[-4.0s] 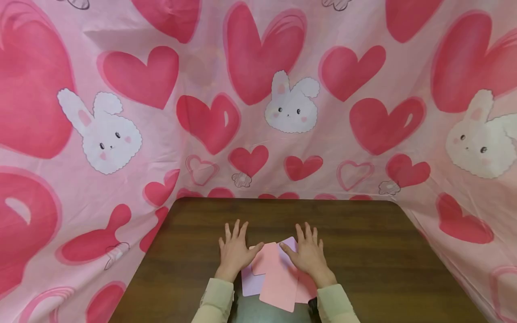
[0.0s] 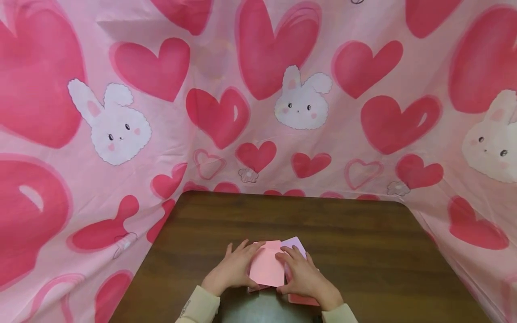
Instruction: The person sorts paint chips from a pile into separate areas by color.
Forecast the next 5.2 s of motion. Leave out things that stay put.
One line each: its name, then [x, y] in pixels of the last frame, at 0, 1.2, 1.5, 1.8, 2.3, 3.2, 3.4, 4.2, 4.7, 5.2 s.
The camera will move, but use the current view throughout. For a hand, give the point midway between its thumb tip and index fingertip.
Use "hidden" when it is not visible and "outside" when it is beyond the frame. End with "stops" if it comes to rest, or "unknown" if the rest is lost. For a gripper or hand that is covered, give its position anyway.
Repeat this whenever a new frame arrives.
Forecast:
pink paint chip: [267, 266] [219, 266] stops
pink paint chip: [301, 297] [301, 297] [301, 297] [301, 297] [301, 297] [301, 297] [301, 297] [301, 297] [302, 281] [304, 281]
left hand: [263, 267] [209, 273] [210, 273] [214, 272] [234, 255] [267, 253] [274, 259] [296, 282] [298, 290] [298, 293]
right hand: [277, 275] [227, 275] [228, 276] [228, 274] [241, 258] [290, 242] [296, 249] [311, 281] [315, 290] [316, 291]

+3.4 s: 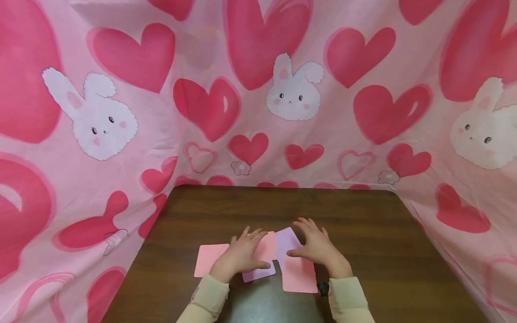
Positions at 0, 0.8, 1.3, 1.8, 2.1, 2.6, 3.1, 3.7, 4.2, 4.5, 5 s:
pink paint chip: [299, 274] [299, 274] [296, 274] [298, 273] [297, 271] [298, 271] [288, 259] [256, 243] [237, 241] [230, 242] [219, 251]
left hand: [268, 252] [290, 273] [293, 280] [292, 283] [293, 282] [292, 281] [282, 266] [249, 247] [226, 245] [220, 246] [207, 256]
right hand: [290, 240] [305, 271] [309, 280] [310, 281] [309, 283] [309, 280] [298, 265] [265, 246] [242, 243] [236, 245] [224, 254]

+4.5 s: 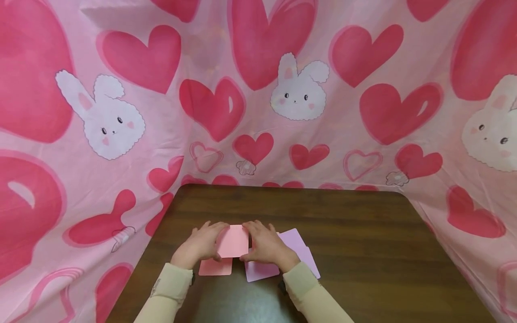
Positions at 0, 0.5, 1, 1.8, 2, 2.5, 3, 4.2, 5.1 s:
pink paint chip: [233, 241] [222, 250] [216, 258] [218, 258] [220, 260] [218, 264] stops
purple paint chip: [307, 262] [307, 262] [307, 262] [307, 262] [307, 262] [307, 262] [307, 262] [307, 262] [305, 275]
left hand: [224, 245] [211, 254] [205, 263] [209, 263] [210, 264] [237, 250] [267, 239] [291, 248] [297, 273]
right hand: [240, 244] [228, 253] [222, 261] [225, 264] [225, 264] [241, 258] [281, 243] [304, 253] [309, 267]

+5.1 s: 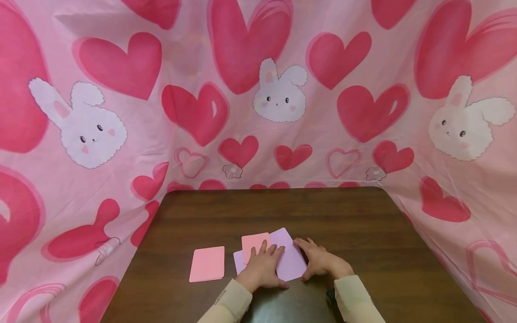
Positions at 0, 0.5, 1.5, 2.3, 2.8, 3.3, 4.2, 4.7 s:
purple paint chip: [291, 263] [291, 263] [290, 265] [291, 260] [294, 257] [303, 253] [322, 248] [324, 250]
left hand: [287, 270] [287, 271] [285, 270] [284, 266] [287, 263] [295, 261] [314, 258] [316, 260]
right hand: [298, 264] [296, 264] [296, 267] [297, 263] [300, 261] [308, 259] [327, 257] [329, 261]

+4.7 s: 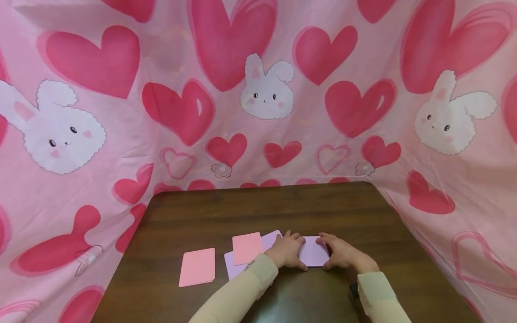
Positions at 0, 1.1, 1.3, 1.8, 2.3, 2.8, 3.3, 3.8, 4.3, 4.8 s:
purple paint chip: [313, 251] [303, 253] [294, 250] stops
purple paint chip: [271, 239] [271, 239] [271, 239] [271, 239] [271, 239] [264, 248] [265, 252] stops
left hand: [307, 258] [298, 249] [287, 245] [256, 245] [244, 257] [253, 257] [271, 256] stops
right hand: [320, 258] [314, 254] [310, 251] [287, 248] [276, 252] [278, 252] [279, 254] [280, 256] [280, 258] [283, 254]

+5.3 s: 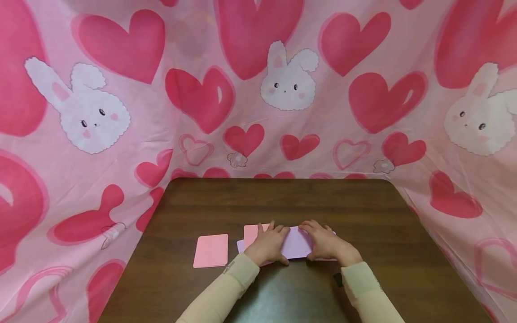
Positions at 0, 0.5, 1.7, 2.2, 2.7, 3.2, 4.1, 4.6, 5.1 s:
purple paint chip: [296, 243] [305, 242] [328, 241] [329, 244] [328, 243] [325, 244] [321, 243] stops
left hand: [290, 249] [297, 249] [319, 247] [320, 250] [321, 250] [317, 247] [261, 240] [256, 239] [256, 242]
right hand: [305, 246] [312, 246] [335, 247] [335, 252] [335, 252] [330, 248] [309, 246] [307, 246] [293, 247]

